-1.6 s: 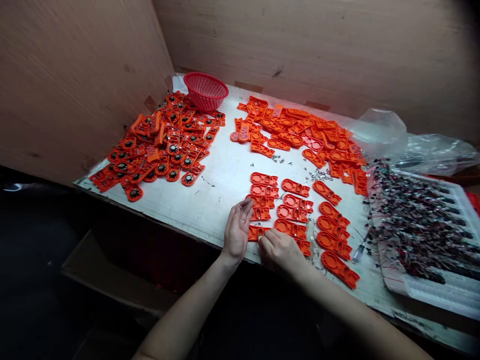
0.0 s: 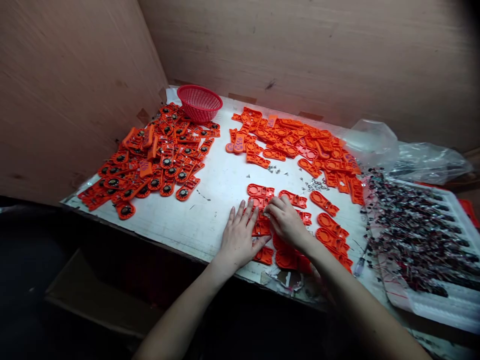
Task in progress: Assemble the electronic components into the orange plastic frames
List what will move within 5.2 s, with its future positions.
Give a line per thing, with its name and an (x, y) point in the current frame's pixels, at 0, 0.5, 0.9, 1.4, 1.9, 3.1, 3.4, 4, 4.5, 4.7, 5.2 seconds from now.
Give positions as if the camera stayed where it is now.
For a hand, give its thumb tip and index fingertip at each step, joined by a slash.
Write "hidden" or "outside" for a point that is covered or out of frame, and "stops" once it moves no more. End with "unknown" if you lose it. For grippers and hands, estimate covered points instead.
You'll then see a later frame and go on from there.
small metal contact: (261, 225) (264, 216) (266, 230) hidden hidden hidden hidden hidden hidden hidden hidden
small metal contact: hidden hidden hidden hidden hidden hidden hidden hidden hidden (312, 179) (313, 215)
left hand: (271, 236)/(261, 207) (266, 229)/(260, 211) (265, 227)/(265, 238) (270, 240)/(261, 207) (273, 245)/(260, 208) (269, 245)/(257, 206) (268, 244)/(259, 205) (267, 244)/(259, 206) (304, 184)/(307, 181) (310, 182)/(312, 181) (317, 216)/(309, 222)
right hand: (269, 211)/(265, 216) (268, 212)/(270, 219) (274, 230)/(270, 228) (265, 214)/(263, 219) (265, 215)/(262, 220) (262, 226)/(264, 230) (295, 187)/(289, 184) (303, 167)/(296, 167) (332, 172)/(328, 165) (354, 183)/(350, 177) (323, 220)/(316, 218)

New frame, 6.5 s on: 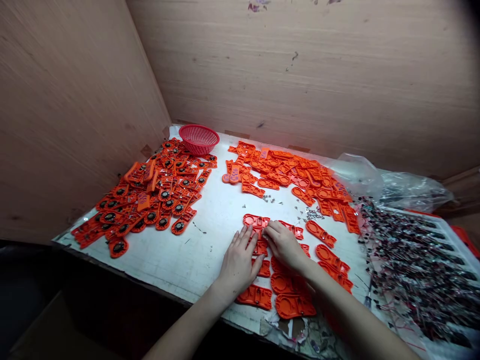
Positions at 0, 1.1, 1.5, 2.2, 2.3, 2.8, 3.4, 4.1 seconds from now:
small metal contact: hidden hidden (301, 214) (281, 236) (281, 240) (262, 220) hidden hidden
left hand: (262, 255)/(260, 234) (260, 254)/(259, 232) (262, 252)/(260, 232) (284, 244)/(284, 246) (282, 245)/(282, 251) (262, 236)/(260, 221) (260, 240)/(257, 222) (258, 244)/(257, 223)
right hand: (266, 234)/(264, 241) (266, 245)/(263, 245) (310, 215)/(303, 210) (285, 236)/(283, 232) (284, 239)/(283, 237) (267, 219)/(265, 224) (262, 219)/(259, 224) (261, 232)/(259, 235)

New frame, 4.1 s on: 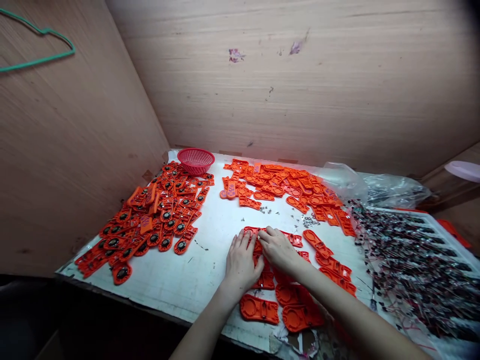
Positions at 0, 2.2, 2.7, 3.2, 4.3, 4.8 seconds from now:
right hand: (262, 244)/(260, 247) (429, 310)/(429, 282) outside/(404, 346) outside/(373, 336) outside/(455, 342) (467, 335)/(466, 296)

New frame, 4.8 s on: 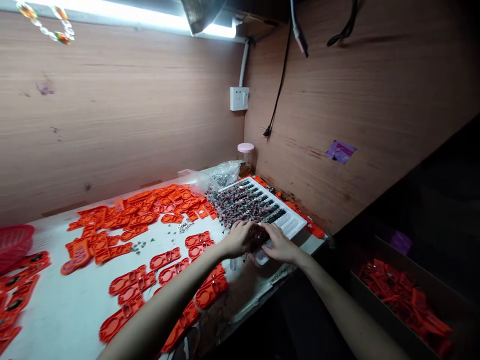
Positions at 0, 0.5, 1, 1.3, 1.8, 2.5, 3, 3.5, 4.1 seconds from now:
left hand: (248, 244)/(259, 229) (253, 236)/(255, 235) (253, 236)/(257, 234) (250, 241)/(257, 235) (258, 231)/(259, 223) (254, 239)/(259, 220) (252, 236)/(254, 224) (245, 238)/(249, 229) (247, 235)/(247, 228)
right hand: (264, 246)/(256, 226) (269, 249)/(258, 223) (266, 242)/(257, 222) (267, 236)/(257, 222) (275, 221)/(267, 210) (262, 229)/(256, 222) (263, 227)/(258, 217) (260, 236)/(249, 225) (263, 237)/(248, 230)

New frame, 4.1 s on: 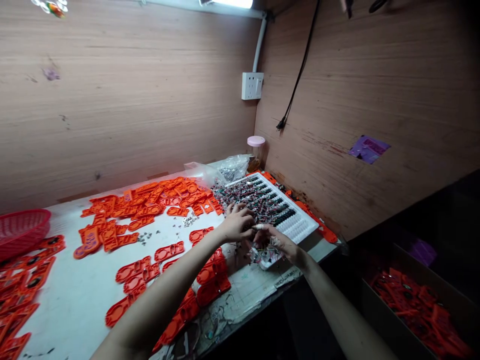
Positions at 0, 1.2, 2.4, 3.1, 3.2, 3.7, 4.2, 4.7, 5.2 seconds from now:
bunch of wired electronic components: (262, 243) (270, 246) (271, 243) (283, 235) (285, 237) (305, 227) (194, 322) (88, 313) (94, 310)
left hand: (254, 234)/(254, 226) (283, 282)/(268, 248) (266, 268)/(262, 247) (266, 269)/(262, 250) (266, 269)/(262, 251) (268, 266)/(265, 249) outside/(171, 307) (79, 341)/(66, 328) (61, 352)/(76, 322)
right hand: (271, 240)/(255, 230) (275, 230)/(263, 232) (271, 221)/(264, 233) (291, 212)/(280, 225) (293, 212)/(283, 224) (317, 206)/(308, 217) (187, 275)/(171, 311) (43, 301)/(56, 310) (82, 338)/(86, 328)

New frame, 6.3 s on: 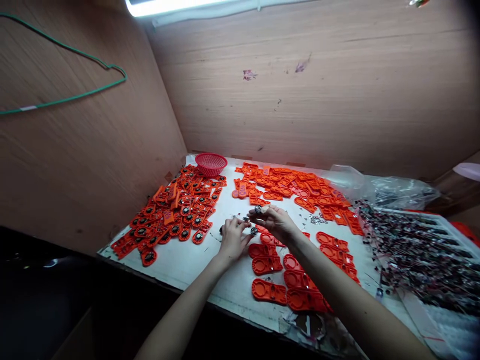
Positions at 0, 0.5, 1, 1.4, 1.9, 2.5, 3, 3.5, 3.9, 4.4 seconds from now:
single wired electronic component: (255, 214) (306, 322) (344, 320) (348, 305) (349, 304) (353, 311) (362, 317) (373, 318) (374, 321) (379, 323)
left hand: (252, 234)/(251, 226) (309, 326)/(308, 310) (337, 319)/(342, 311) (342, 300)/(344, 294) (348, 308)/(348, 298) (340, 294)/(342, 301) (349, 305)/(352, 299) (366, 321)/(368, 314) (364, 313)/(367, 314) (366, 318)/(372, 321)
right hand: (262, 209)/(262, 214) (320, 343)/(309, 326) (358, 329)/(349, 319) (358, 312)/(355, 313) (362, 312)/(364, 318) (365, 320)/(362, 316) (378, 330)/(372, 326) (384, 320)/(379, 316) (397, 333)/(384, 315) (400, 334)/(384, 318)

